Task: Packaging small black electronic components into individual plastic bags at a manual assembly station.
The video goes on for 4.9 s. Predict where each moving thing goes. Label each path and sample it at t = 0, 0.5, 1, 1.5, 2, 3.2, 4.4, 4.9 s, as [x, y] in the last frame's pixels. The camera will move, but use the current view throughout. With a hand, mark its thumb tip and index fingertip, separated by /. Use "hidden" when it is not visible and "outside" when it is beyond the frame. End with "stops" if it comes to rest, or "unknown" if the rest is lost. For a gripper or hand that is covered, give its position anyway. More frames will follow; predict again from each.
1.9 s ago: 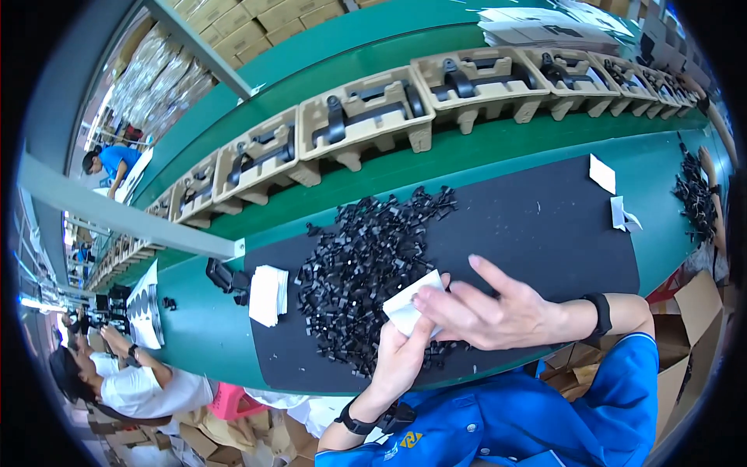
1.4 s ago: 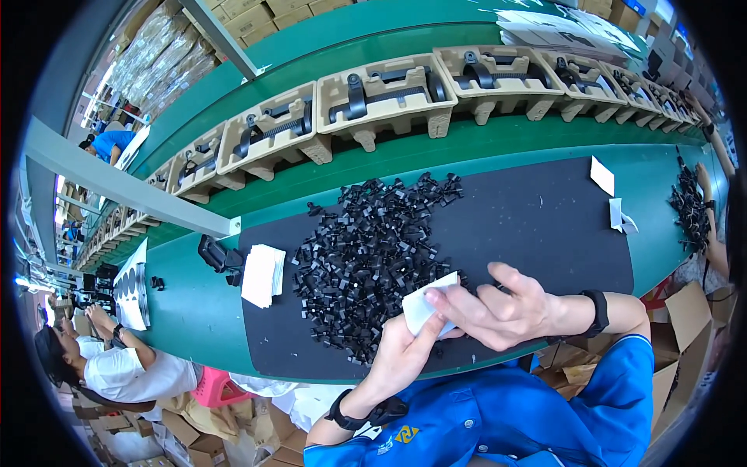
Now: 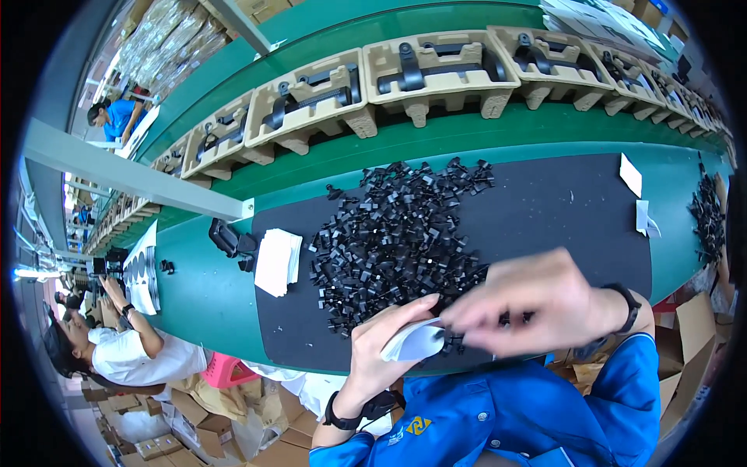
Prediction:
handful of small white bags: [405, 341] [447, 342] [410, 337] [431, 307] [452, 313] [414, 227] [439, 337] [406, 331]
small white bag: [420, 342] [469, 339] [479, 333] [491, 326] [513, 313] hidden hidden hidden
small white bag: hidden hidden hidden hidden hidden hidden [450, 344] [416, 333]
small black plastic clip: [441, 323] [460, 328] [478, 331] hidden hidden hidden hidden hidden
left hand: [436, 341]/[430, 297] [474, 337]/[473, 282] [464, 338]/[388, 264] [476, 326]/[430, 261] [495, 321]/[443, 250] [446, 215]/[407, 192] [474, 362]/[480, 328] [444, 332]/[425, 282]
right hand: [477, 338]/[464, 321] [511, 342]/[485, 335] [506, 343]/[491, 319] [520, 315]/[505, 314] [539, 315]/[528, 301] [623, 64]/[631, 66] [484, 358]/[470, 339] [474, 236]/[449, 228]

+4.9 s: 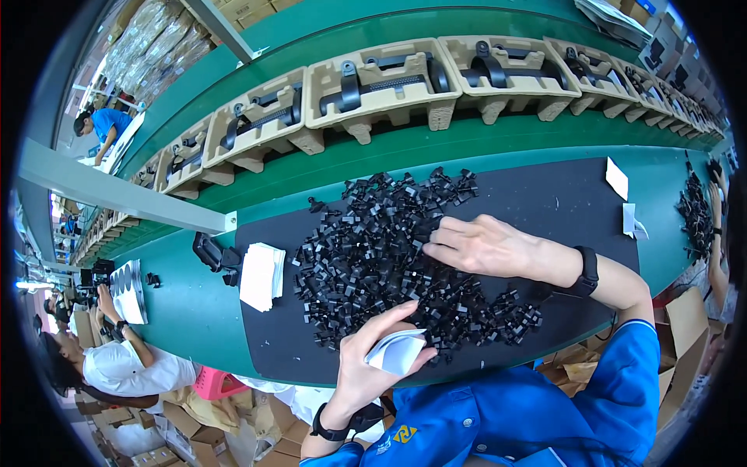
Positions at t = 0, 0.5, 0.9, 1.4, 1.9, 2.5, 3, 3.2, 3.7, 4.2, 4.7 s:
handful of small white bags: [391, 351] [421, 365] [415, 376] [411, 350] [355, 370] [398, 326] [406, 353] [449, 347] [362, 236] [349, 259] [440, 291]
small white bag: [402, 353] [433, 365] [436, 385] [433, 345] [416, 383] [456, 347] [458, 354] [495, 341] [616, 54] [599, 71] hidden
left hand: [430, 350]/[409, 302] [457, 364]/[440, 313] [450, 374]/[439, 317] [435, 347]/[404, 278] [417, 378]/[327, 299] [443, 350]/[408, 280] [455, 359]/[418, 290] [474, 340]/[441, 282] [413, 222]/[368, 196] [381, 245]/[343, 220] [466, 296]/[472, 277]
right hand: [459, 251]/[433, 245] [450, 265]/[437, 256] [477, 399]/[467, 393] [458, 363]/[442, 343] [456, 376]/[440, 352] [494, 336]/[468, 341] [489, 354]/[473, 342] [512, 335]/[502, 323] [628, 63]/[632, 67] [605, 77]/[613, 77] [463, 319]/[450, 253]

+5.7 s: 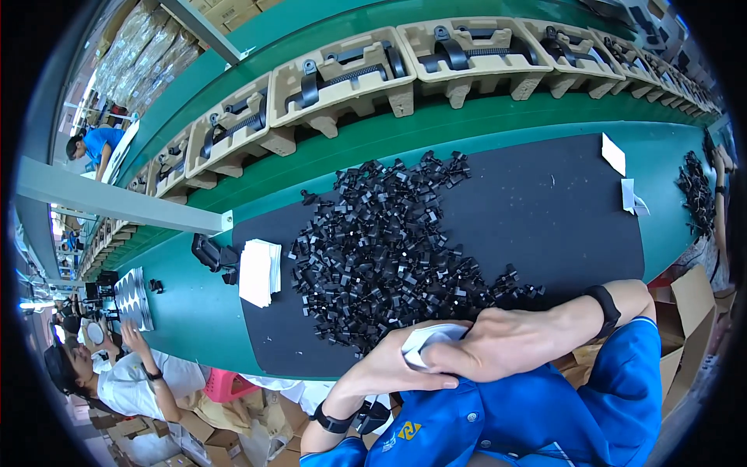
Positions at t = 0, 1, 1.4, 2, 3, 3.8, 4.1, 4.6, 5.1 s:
handful of small white bags: [420, 346] [338, 366] [377, 349] [383, 332] [372, 330] [387, 315] [457, 334] [572, 293] [506, 152]
small white bag: [435, 343] [352, 369] [396, 355] [418, 333] [433, 338] [435, 328] [528, 337] [596, 298] [619, 30]
small black plastic clip: hidden [361, 270] [391, 363] hidden hidden hidden hidden hidden hidden
left hand: [454, 383]/[462, 330] [382, 360]/[360, 318] [405, 355]/[390, 295] [418, 347]/[398, 280] [415, 340]/[366, 273] [423, 324]/[381, 268] [497, 332]/[422, 272] [564, 288]/[574, 236] [521, 128]/[481, 127]
right hand: [448, 366]/[443, 354] [381, 281]/[375, 267] [437, 368]/[408, 354] [451, 348]/[431, 332] [458, 329]/[443, 326] [477, 329]/[452, 323] [548, 334]/[532, 308] [598, 279]/[592, 272] [619, 27]/[625, 30]

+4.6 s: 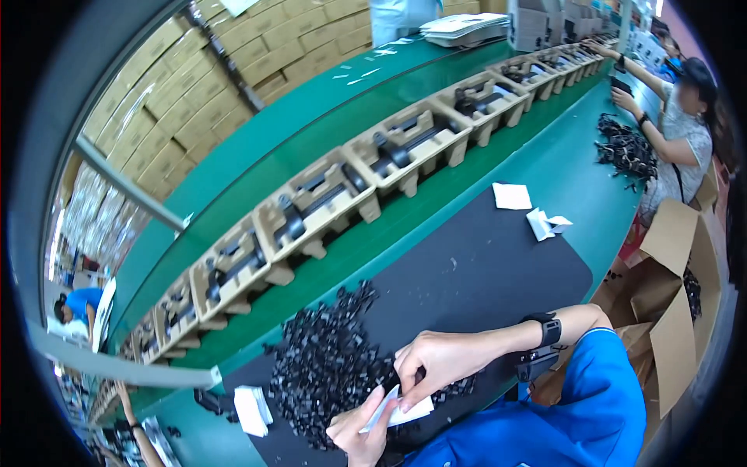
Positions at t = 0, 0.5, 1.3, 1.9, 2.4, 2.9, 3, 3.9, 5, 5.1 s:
handful of small white bags: [381, 410] [312, 338] [330, 378] [339, 434] [330, 433] [308, 435] [309, 437] [292, 438] [324, 426] [335, 425]
small white bag: [411, 409] [470, 83] hidden hidden hidden hidden hidden hidden hidden hidden
small white bag: hidden hidden hidden [334, 436] [326, 430] [315, 435] [316, 435] [318, 435] [358, 421] [366, 416]
small black plastic clip: hidden hidden hidden hidden hidden hidden [302, 419] [325, 435] hidden hidden
left hand: [388, 404]/[363, 380] [316, 322]/[307, 316] [344, 375]/[343, 357] [351, 438]/[355, 428] [356, 443]/[348, 424] [330, 431]/[315, 411] [330, 431]/[315, 411] [332, 436]/[295, 410] [357, 421]/[313, 385] [362, 418]/[320, 383]
right hand: [405, 398]/[407, 391] [468, 81]/[476, 78] [360, 399]/[316, 351] [341, 451]/[322, 439] [327, 427]/[322, 424] [313, 391]/[307, 387] [317, 421]/[307, 414] [333, 443]/[324, 431] [370, 418]/[367, 409] [376, 416]/[375, 406]

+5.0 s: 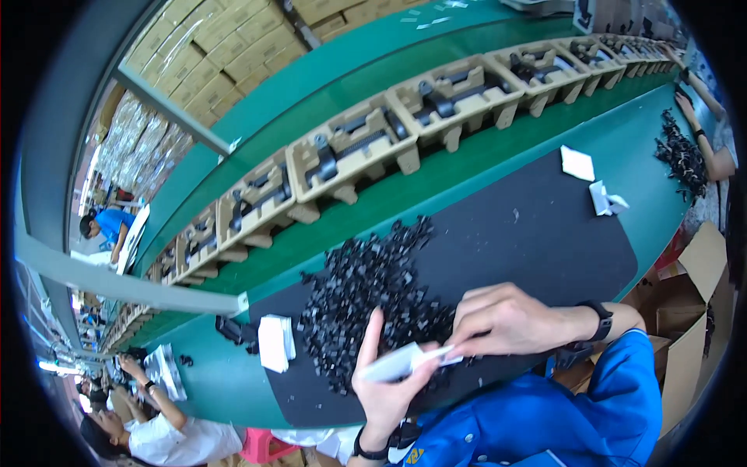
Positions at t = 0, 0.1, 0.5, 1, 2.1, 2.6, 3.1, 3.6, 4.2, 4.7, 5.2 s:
handful of small white bags: [391, 364] [406, 362] [344, 300] [391, 281] [318, 341] [383, 352] [400, 383] [361, 378] [362, 394] [376, 395] [359, 394]
small white bag: [438, 356] [450, 349] [404, 304] [437, 274] [510, 75] hidden hidden hidden hidden hidden hidden
small white bag: hidden hidden hidden hidden hidden hidden [391, 389] [361, 379] [361, 395] [376, 398] [373, 388]
left hand: [432, 358]/[383, 311] [439, 353]/[395, 307] [384, 291]/[353, 268] [414, 274]/[359, 238] [336, 333]/[307, 315] [394, 348]/[406, 331] [422, 396]/[423, 376] [400, 388]/[387, 359] [388, 383]/[374, 359] [401, 385]/[384, 353] [396, 386]/[319, 343]
right hand: [457, 350]/[453, 339] [466, 347]/[464, 335] [491, 172]/[489, 168] [440, 261]/[443, 257] [508, 74]/[514, 68] [406, 360]/[368, 321] [415, 408]/[402, 395] [395, 326]/[378, 319] [397, 311]/[395, 304] [422, 402]/[399, 390] [413, 392]/[389, 371]

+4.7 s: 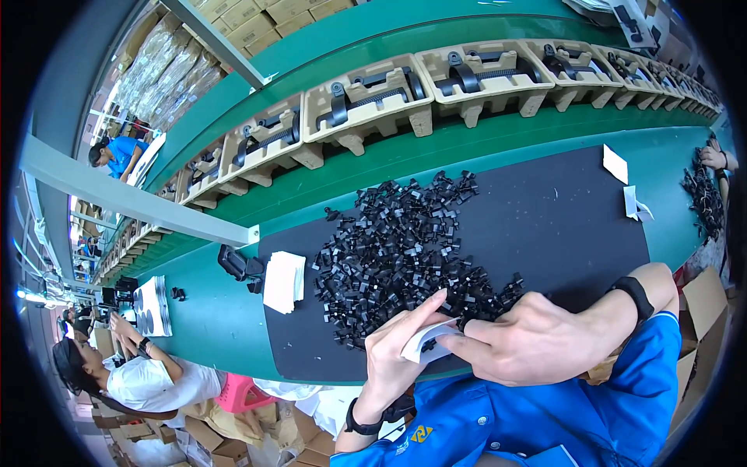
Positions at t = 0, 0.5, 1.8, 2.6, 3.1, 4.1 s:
handful of small white bags: [419, 343] [404, 339] [443, 290] [348, 234] [458, 242] [462, 312]
small white bag: [435, 342] [442, 325] [499, 277] [558, 50] [593, 52] hidden
left hand: [446, 335]/[441, 291] [446, 333]/[367, 269] [472, 295]/[457, 269] [367, 221]/[352, 216] [444, 253]/[441, 241] [483, 311]/[491, 294]
right hand: [479, 353]/[457, 336] [473, 340]/[448, 311] [504, 285]/[498, 276] [557, 50]/[567, 53] [493, 239]/[479, 177] [486, 323]/[482, 281]

